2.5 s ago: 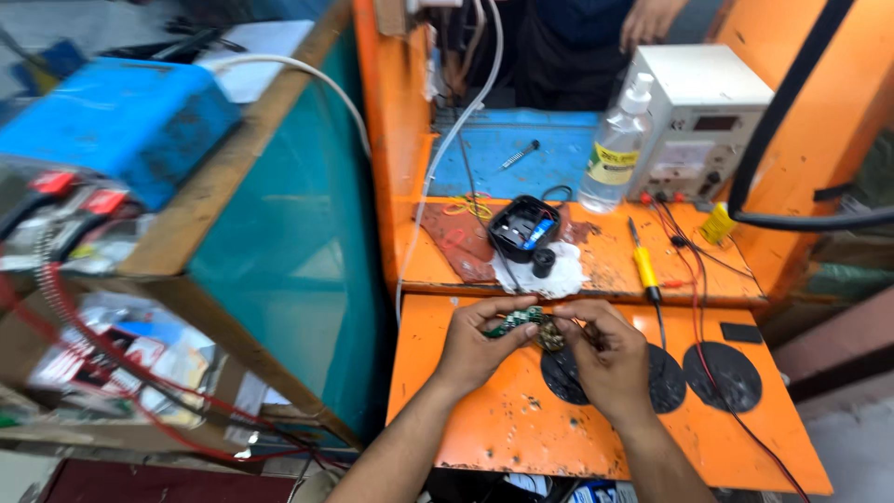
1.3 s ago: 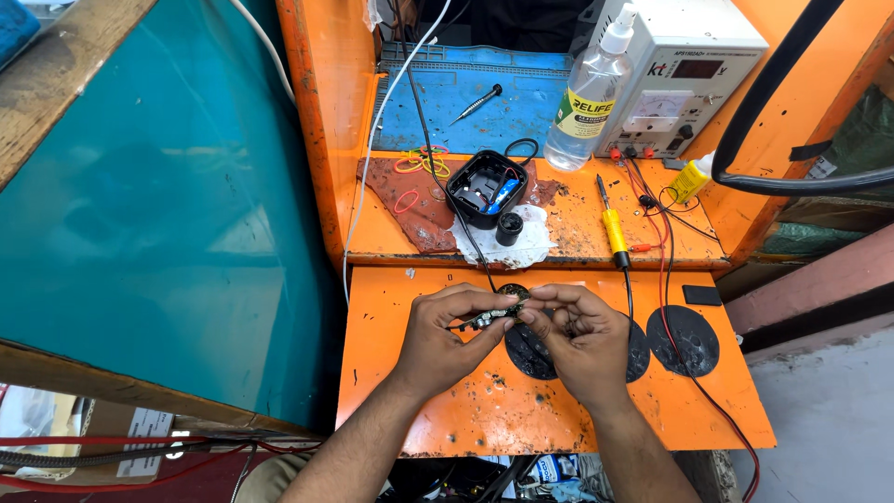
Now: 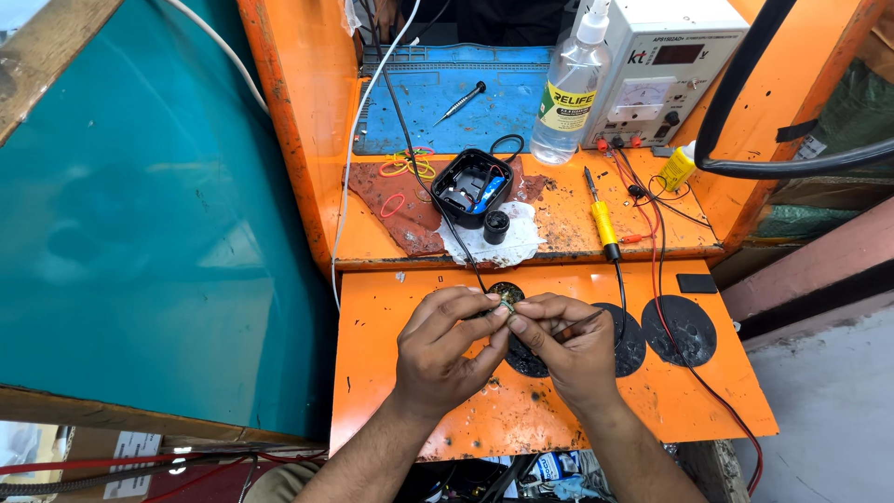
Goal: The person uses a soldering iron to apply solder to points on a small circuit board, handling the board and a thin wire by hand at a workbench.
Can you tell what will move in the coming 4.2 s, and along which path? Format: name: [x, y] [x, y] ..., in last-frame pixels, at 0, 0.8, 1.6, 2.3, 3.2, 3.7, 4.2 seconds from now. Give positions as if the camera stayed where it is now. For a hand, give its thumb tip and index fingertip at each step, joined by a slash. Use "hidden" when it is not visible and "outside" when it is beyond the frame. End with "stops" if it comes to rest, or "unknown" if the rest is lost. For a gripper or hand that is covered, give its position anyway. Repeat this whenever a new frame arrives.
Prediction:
small green circuit board: [500, 309] [487, 336] [490, 336] [482, 340] [487, 327] [491, 337] [500, 348]
metal tweezers: hidden hidden [572, 382] [581, 364] [560, 378] [548, 386] [550, 398]
left hand: [506, 328]/[504, 316] [498, 344]/[498, 327] [494, 353]/[490, 346] [497, 353]/[497, 334] [497, 332]/[498, 315] [493, 347]/[490, 343] [498, 367]/[493, 359]
right hand: [518, 323]/[519, 309] [513, 329]/[517, 315] [514, 336]/[522, 337] [517, 336]/[525, 327] [516, 327]/[518, 313] [515, 330]/[522, 332] [521, 350]/[528, 351]

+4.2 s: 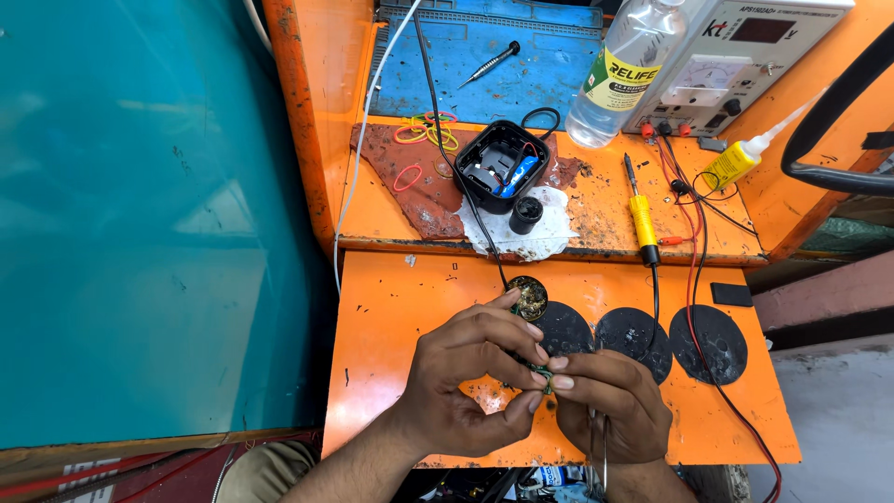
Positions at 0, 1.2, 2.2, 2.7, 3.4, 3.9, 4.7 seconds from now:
small green circuit board: [534, 373] [493, 335] [502, 333] [505, 345] [502, 342] [512, 367] [520, 371]
yellow-handled soldering iron: [640, 212] [644, 211] [676, 356] [605, 438] [591, 432] [588, 459] [587, 466]
metal tweezers: [598, 447] [584, 224] [583, 203] stops
left hand: [533, 398]/[530, 392] [510, 337]/[513, 318] [520, 334]/[521, 314] [529, 349]/[532, 325] [522, 346]/[525, 323] [525, 361]/[526, 352] [526, 363]/[527, 356]
right hand: [554, 373]/[565, 378] [583, 240]/[601, 212] [668, 362]/[716, 377] [594, 448]/[631, 449] [574, 445]/[607, 440] [573, 467]/[605, 474] [570, 477]/[602, 471]

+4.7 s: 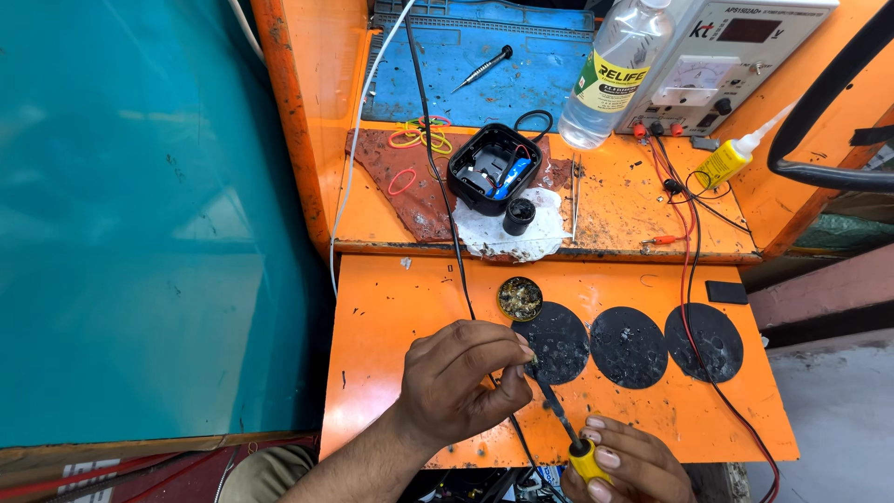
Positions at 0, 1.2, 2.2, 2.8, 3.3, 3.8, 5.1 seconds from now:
small green circuit board: [514, 366] [508, 362] [515, 364] [531, 368] [522, 375] [504, 372] [562, 385]
yellow-handled soldering iron: [585, 460] [577, 450] [583, 464] [616, 461] [604, 469] [605, 457] [631, 438]
left hand: [520, 358]/[521, 351] [514, 352]/[513, 345] [513, 364]/[518, 356] [526, 375]/[529, 369] [518, 373]/[522, 368] [516, 381]/[517, 358] [565, 430]/[578, 417]
right hand: [568, 471]/[598, 464] [595, 469]/[598, 437] [587, 476]/[595, 451] [653, 483]/[640, 445] [633, 471]/[619, 450] [638, 477]/[629, 439] [581, 460]/[620, 442]

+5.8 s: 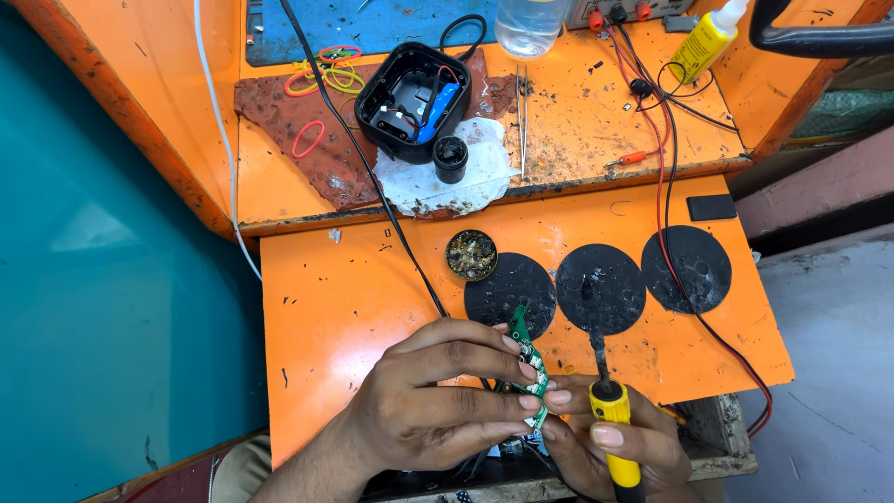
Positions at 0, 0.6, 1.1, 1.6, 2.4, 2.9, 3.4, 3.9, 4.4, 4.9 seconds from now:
small green circuit board: [532, 367] [522, 372] [462, 332] [458, 332] [458, 342] [483, 359] [498, 381] [496, 372] [510, 357] [518, 362]
yellow-handled soldering iron: [609, 405] [603, 395] [628, 369] [599, 381] [580, 414] [615, 372] [597, 399] [591, 386] [596, 387] [600, 400]
left hand: [528, 432]/[529, 409] [516, 409]/[520, 403] [477, 340]/[472, 315] [471, 342]/[466, 317] [471, 349]/[466, 326] [475, 400]/[481, 396] [492, 418]/[490, 439] [499, 418]/[490, 424] [521, 430]/[512, 414] [522, 429]/[511, 406]
right hand: [573, 432]/[595, 416] [556, 420]/[599, 414] [646, 418]/[642, 376] [619, 383]/[583, 369] [582, 421]/[591, 391] [613, 383]/[570, 363] [547, 429]/[588, 418] [540, 425]/[587, 401] [553, 431]/[590, 405] [591, 430]/[578, 405]

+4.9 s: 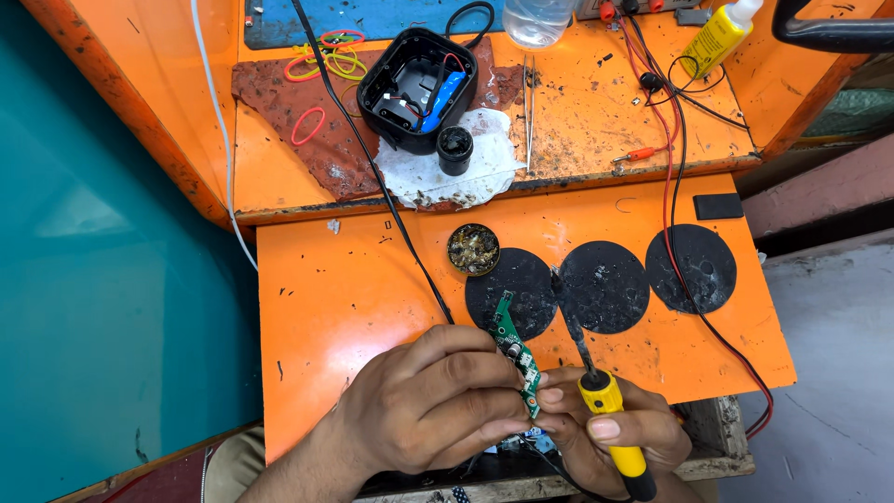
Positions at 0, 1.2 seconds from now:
yellow-handled soldering iron: [601, 397] [616, 409]
left hand: [524, 426]/[514, 403] [524, 438]/[524, 418]
right hand: [592, 426]/[579, 401] [614, 443]/[554, 404]

